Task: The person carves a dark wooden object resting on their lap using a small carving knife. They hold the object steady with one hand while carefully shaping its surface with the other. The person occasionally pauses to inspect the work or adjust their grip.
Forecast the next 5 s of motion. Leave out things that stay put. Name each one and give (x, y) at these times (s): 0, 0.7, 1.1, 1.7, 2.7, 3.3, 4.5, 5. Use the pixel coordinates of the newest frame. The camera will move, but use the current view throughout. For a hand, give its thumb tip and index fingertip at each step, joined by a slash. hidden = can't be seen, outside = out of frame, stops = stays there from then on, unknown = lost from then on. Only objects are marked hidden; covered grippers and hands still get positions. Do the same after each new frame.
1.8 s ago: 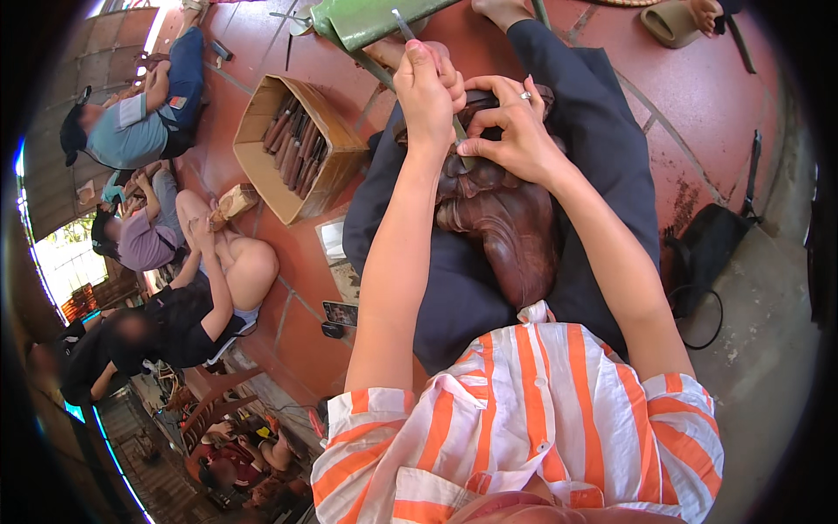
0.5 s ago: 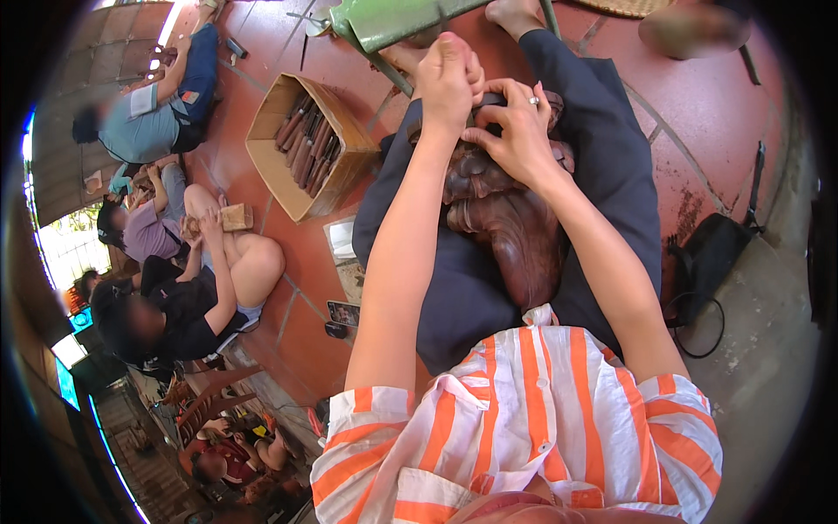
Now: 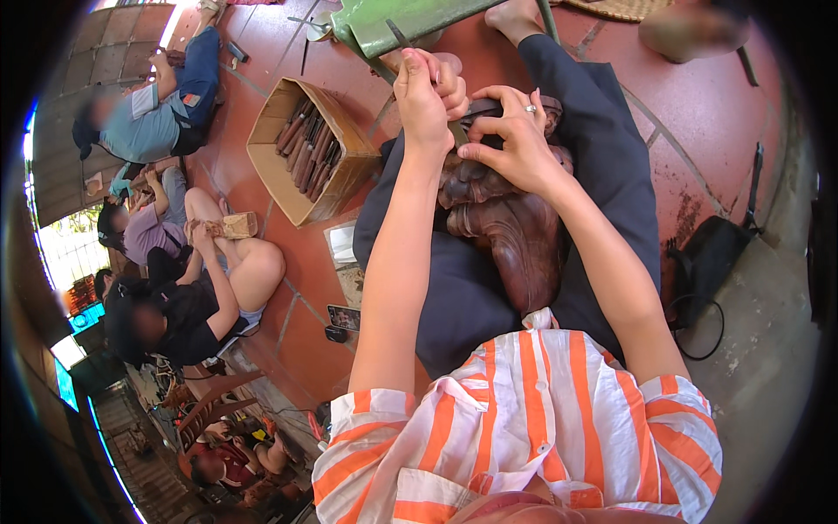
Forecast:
dark carved wooden statue: (505, 200) (510, 200) (512, 198) (524, 200) (515, 198) stops
flat metal carving blade: (428, 85) (519, 27) (584, 37) (478, 68) (474, 81) (481, 76) (484, 78) (489, 72)
left hand: (402, 45)/(433, 73) (434, 44)/(430, 27) (457, 170)/(441, 156) (456, 104)/(441, 74) (470, 26)/(484, 67) (481, 24)/(491, 64) (486, 29)/(489, 70) (499, 28)/(498, 68)
right hand: (465, 151)/(480, 144) (499, 86)/(508, 88) (560, 77)/(560, 72) (478, 142)/(476, 120) (472, 156)/(491, 141) (474, 149)/(493, 139) stops

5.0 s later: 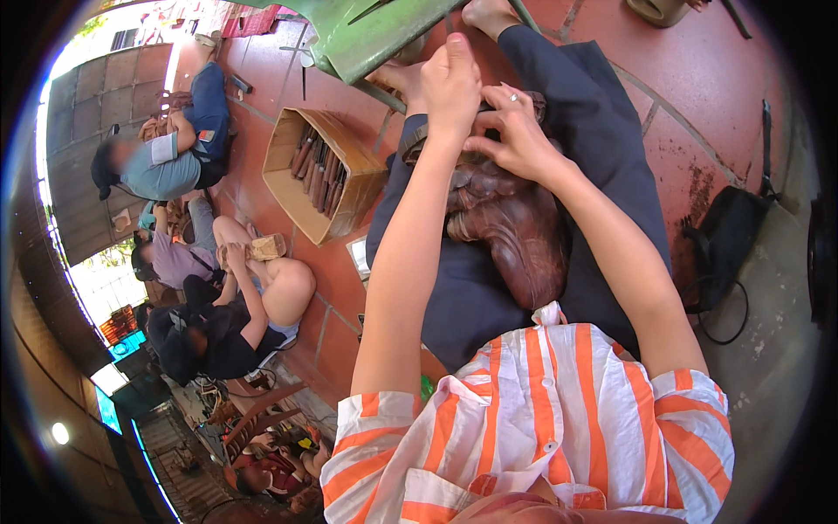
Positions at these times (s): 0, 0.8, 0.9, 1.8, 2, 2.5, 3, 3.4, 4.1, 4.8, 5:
flat metal carving blade: (458, 81) (469, 86) (468, 88) (479, 82) (472, 84) (471, 80) (466, 82) (460, 78) (455, 84) (473, 85) (480, 81)
left hand: (458, 36)/(468, 75) (472, 37)/(480, 71) (470, 39)/(479, 73) (481, 39)/(487, 75) (474, 37)/(480, 71) (473, 39)/(484, 76) (463, 36)/(472, 74) (459, 33)/(468, 71) (455, 39)/(466, 77) (472, 42)/(482, 80) (485, 43)/(490, 79)
right hand: (464, 156)/(485, 146) (470, 158)/(485, 97) (470, 158)/(485, 100) (470, 154)/(486, 101) stops

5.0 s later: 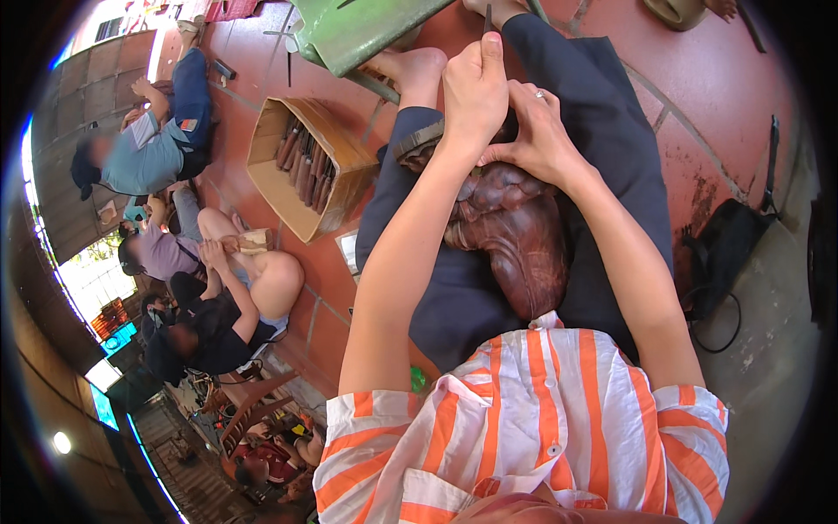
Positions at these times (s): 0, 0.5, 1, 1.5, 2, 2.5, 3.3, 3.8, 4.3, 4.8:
dark carved wooden statue: (503, 208) (500, 206) (491, 202) (490, 205) (492, 208) (489, 213) (520, 171) (519, 174) (514, 188) (498, 201)
flat metal carving blade: (486, 76) (439, 83) (423, 89) (421, 89) (434, 90) (537, 27) (666, 142) (601, 133) (608, 132) (516, 59)
left hand: (495, 34)/(496, 73) (415, 26)/(439, 74) (387, 37)/(421, 80) (384, 37)/(421, 79) (403, 32)/(441, 75) (387, 82)/(392, 44) (424, 126)/(415, 116) (434, 117)/(413, 112) (437, 132)/(412, 130) (428, 102)/(406, 74)
right hand: (478, 159)/(495, 102) (467, 166)/(481, 102) (467, 166)/(486, 103) (473, 156)/(488, 104) (468, 157)/(481, 97) (513, 115)/(519, 122) (629, 187)/(626, 189) (588, 184)/(582, 182) (596, 175)/(584, 165) (534, 131)/(526, 128)

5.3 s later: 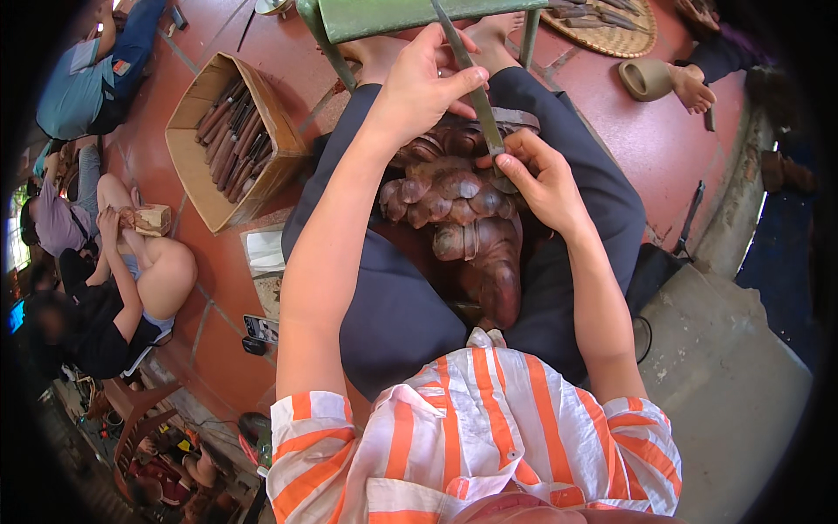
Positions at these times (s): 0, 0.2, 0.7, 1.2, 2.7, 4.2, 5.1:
flat metal carving blade: (470, 79) (471, 86) (462, 75) (451, 83) (470, 77) (489, 68) (492, 84)
left hand: (490, 73)/(477, 51) (488, 79)/(475, 59) (479, 70)/(467, 51) (467, 75)/(452, 58) (482, 67)/(469, 54) (501, 61)/(491, 54) (496, 62)/(488, 56)

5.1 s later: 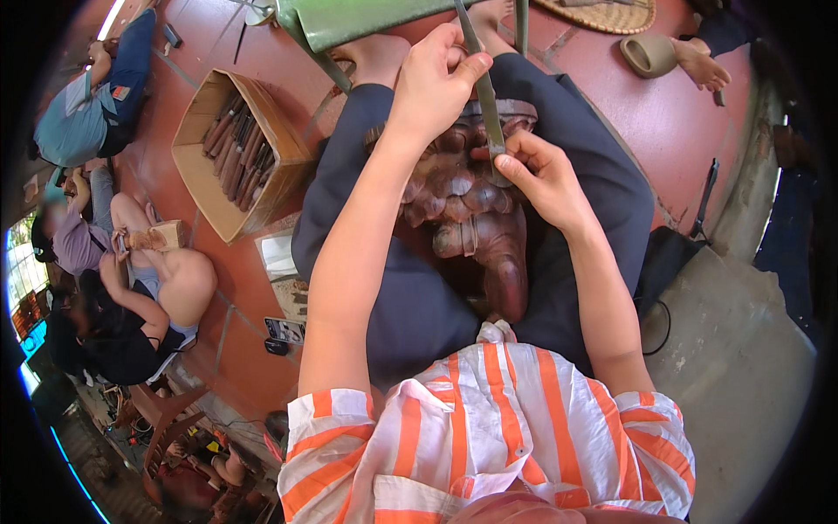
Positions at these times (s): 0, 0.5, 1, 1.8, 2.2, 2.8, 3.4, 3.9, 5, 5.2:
flat metal carving blade: (482, 77) (482, 73) (489, 65) (430, 87) (407, 108) (400, 113) (394, 121) (381, 113) (615, 89) (656, 192)
left hand: (483, 55)/(474, 49) (490, 51)/(479, 45) (493, 49)/(480, 42) (443, 79)/(429, 71) (437, 120)/(424, 114) (433, 127)/(405, 102) (436, 144)/(407, 119) (425, 142)/(391, 120) (385, 148)/(355, 128) (383, 140)/(362, 117)
right hand: (495, 155)/(506, 165) (493, 148)/(502, 159) (492, 145)/(501, 156) (480, 146)/(479, 143) (463, 160)/(468, 151) (455, 175)/(462, 161) (455, 185)/(464, 169) (447, 175)/(447, 156) (564, 138)/(560, 139) (583, 195)/(589, 193)

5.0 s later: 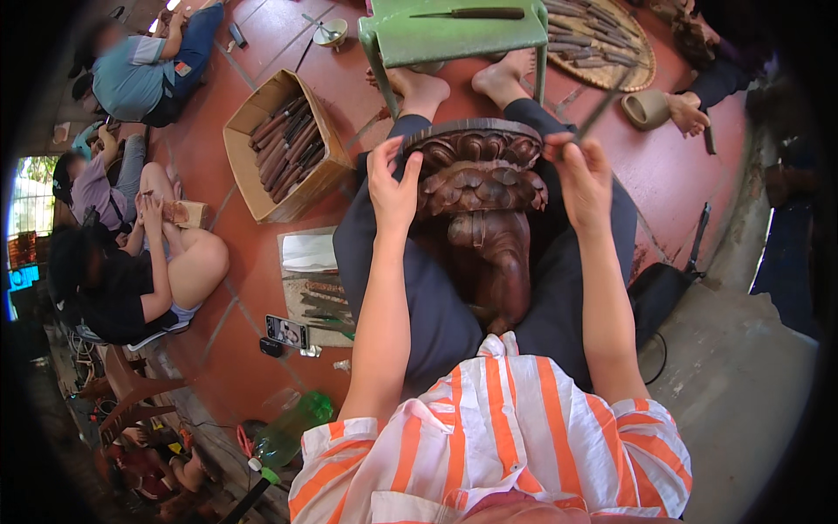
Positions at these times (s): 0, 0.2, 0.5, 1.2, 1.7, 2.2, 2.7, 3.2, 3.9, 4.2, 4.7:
flat metal carving blade: (600, 109) (637, 188) (603, 252) (578, 223) (578, 227) (582, 232) (581, 236) (581, 238) (575, 225) (578, 226) (588, 213)
left hand: (423, 153)/(400, 136) (421, 149)/(405, 133) (427, 142)/(413, 136) (446, 143)/(425, 139) stops
right hand: (563, 147)/(561, 148) (580, 194)/(584, 194) (555, 223)/(547, 229) (526, 196)/(525, 198) (522, 197)/(524, 199) (526, 199)/(527, 199) (524, 197)/(527, 197) (524, 203)/(526, 200) (522, 198)/(525, 195) stops

